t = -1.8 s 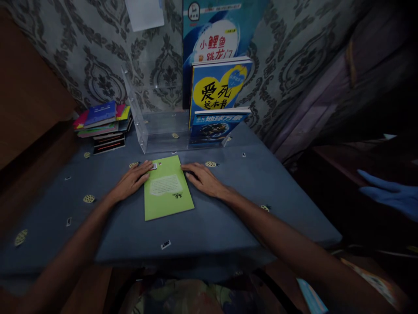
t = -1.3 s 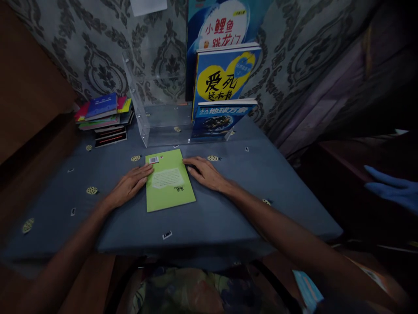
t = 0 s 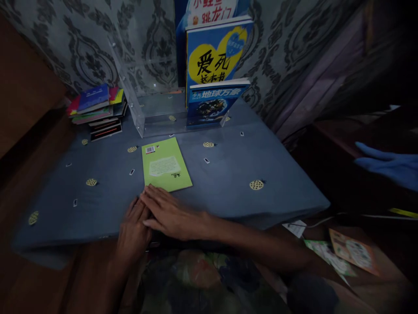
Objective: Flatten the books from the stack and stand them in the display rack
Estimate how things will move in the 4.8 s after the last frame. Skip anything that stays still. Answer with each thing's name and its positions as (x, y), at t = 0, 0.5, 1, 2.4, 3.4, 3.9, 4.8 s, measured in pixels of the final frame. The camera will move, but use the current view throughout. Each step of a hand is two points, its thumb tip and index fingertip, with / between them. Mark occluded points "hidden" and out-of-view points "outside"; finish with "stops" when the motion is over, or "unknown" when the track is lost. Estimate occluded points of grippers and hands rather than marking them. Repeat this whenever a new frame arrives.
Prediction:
green paperback with a girl on the cover: (165, 165) (165, 166) (165, 165) (166, 162) (165, 165) (166, 167) (169, 221)
left hand: (152, 213)/(154, 193) (152, 210)/(157, 192) (158, 211)/(160, 191) (176, 187)/(174, 160) (178, 195)/(177, 168) (179, 196)/(176, 171) (150, 250)/(172, 231)
right hand: (144, 222)/(140, 194) (172, 220)/(167, 190) (181, 215)/(176, 187) (183, 214)/(177, 188) (177, 184)/(170, 170) (166, 154)/(164, 143) (189, 201)/(175, 186)

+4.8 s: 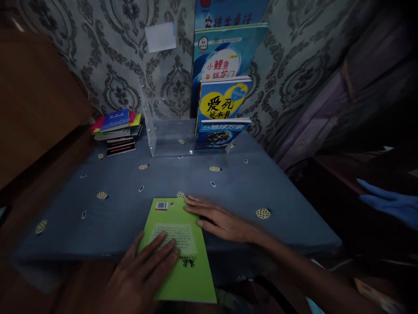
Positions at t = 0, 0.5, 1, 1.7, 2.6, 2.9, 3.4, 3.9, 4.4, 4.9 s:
green paperback with a girl on the cover: (175, 243) (168, 188) (173, 175) (173, 184) stops
left hand: (154, 274)/(178, 254) (144, 185)/(138, 163) (151, 164)/(147, 152) (154, 177)/(156, 170) (160, 174)/(162, 166) (166, 172)/(168, 165) (179, 167)/(184, 161) (182, 169)/(187, 163) (184, 175)/(189, 168) (186, 184)/(192, 176)
right hand: (196, 224)/(182, 206) (192, 202)/(181, 199) (191, 188)/(185, 185) (189, 191)/(187, 185) (180, 177)/(176, 169) (180, 177)/(176, 169) (180, 177)/(177, 169) (187, 170)/(180, 165) (190, 164)/(185, 159) (190, 165)/(183, 162)

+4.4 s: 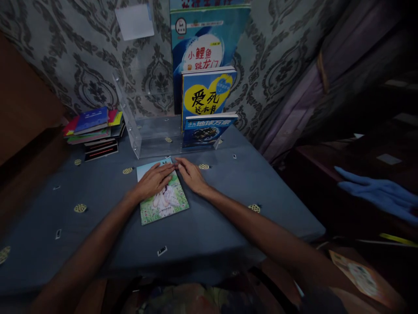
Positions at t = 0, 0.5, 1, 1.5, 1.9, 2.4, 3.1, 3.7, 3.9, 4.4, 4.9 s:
left hand: (172, 177)/(177, 169) (175, 187)/(181, 177) (179, 205)/(188, 195) (181, 221)/(192, 208) (177, 206)/(184, 193) (165, 189)/(166, 176) (161, 187)/(160, 172) (147, 188)/(147, 170) (145, 195)/(148, 174) (148, 220)/(153, 194) (160, 244)/(165, 207)
right hand: (178, 165)/(172, 159) (178, 166)/(170, 162) (177, 166)/(169, 166) (177, 166)/(170, 167) stops

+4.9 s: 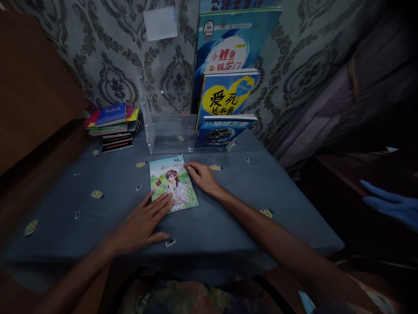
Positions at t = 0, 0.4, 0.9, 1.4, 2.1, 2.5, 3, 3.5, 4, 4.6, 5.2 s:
left hand: (169, 236)/(176, 201) (189, 231)/(196, 196) (176, 186)/(174, 170) (154, 176)/(156, 162) (161, 176)/(160, 165) (163, 180)/(165, 168) (165, 193)/(171, 178) (165, 205)/(174, 189) (166, 225)/(178, 208) (152, 230)/(165, 216) (156, 196)/(157, 183)
right hand: (187, 167)/(181, 167) (187, 167)/(181, 167) (184, 172)/(178, 170) (157, 176)/(152, 166) (167, 175)/(173, 160) (171, 186)/(170, 168) (176, 197)/(168, 179) (180, 205)/(169, 187) (185, 224)/(173, 202) (199, 222)/(185, 206) (189, 197)/(180, 185)

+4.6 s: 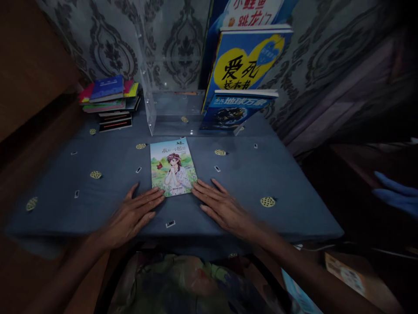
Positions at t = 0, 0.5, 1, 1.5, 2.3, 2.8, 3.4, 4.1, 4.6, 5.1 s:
green paperback with a girl on the cover: (173, 166) (174, 168) (171, 161) (183, 154) (186, 144) (188, 143) (185, 146) (195, 138) (211, 129) (247, 86)
left hand: (152, 212)/(166, 198) (157, 179)/(157, 166) (155, 142)/(157, 144) (163, 127)/(171, 136) (157, 124)/(164, 122) unknown
right hand: (201, 206)/(187, 190) (191, 181)/(182, 168) (185, 168)/(179, 155) (193, 156)/(191, 142) (205, 151)/(193, 142) (204, 150)/(193, 139) (204, 160)/(192, 144) unknown

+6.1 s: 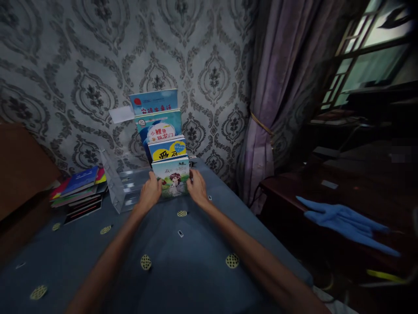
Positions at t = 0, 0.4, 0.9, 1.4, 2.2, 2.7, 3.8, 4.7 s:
right hand: (189, 179)/(186, 170) (189, 177)/(185, 167) (191, 176)/(186, 170) (190, 176)/(186, 172) (191, 177)/(186, 172) (191, 179)/(185, 172) (194, 169)/(189, 162) (183, 149)/(180, 152)

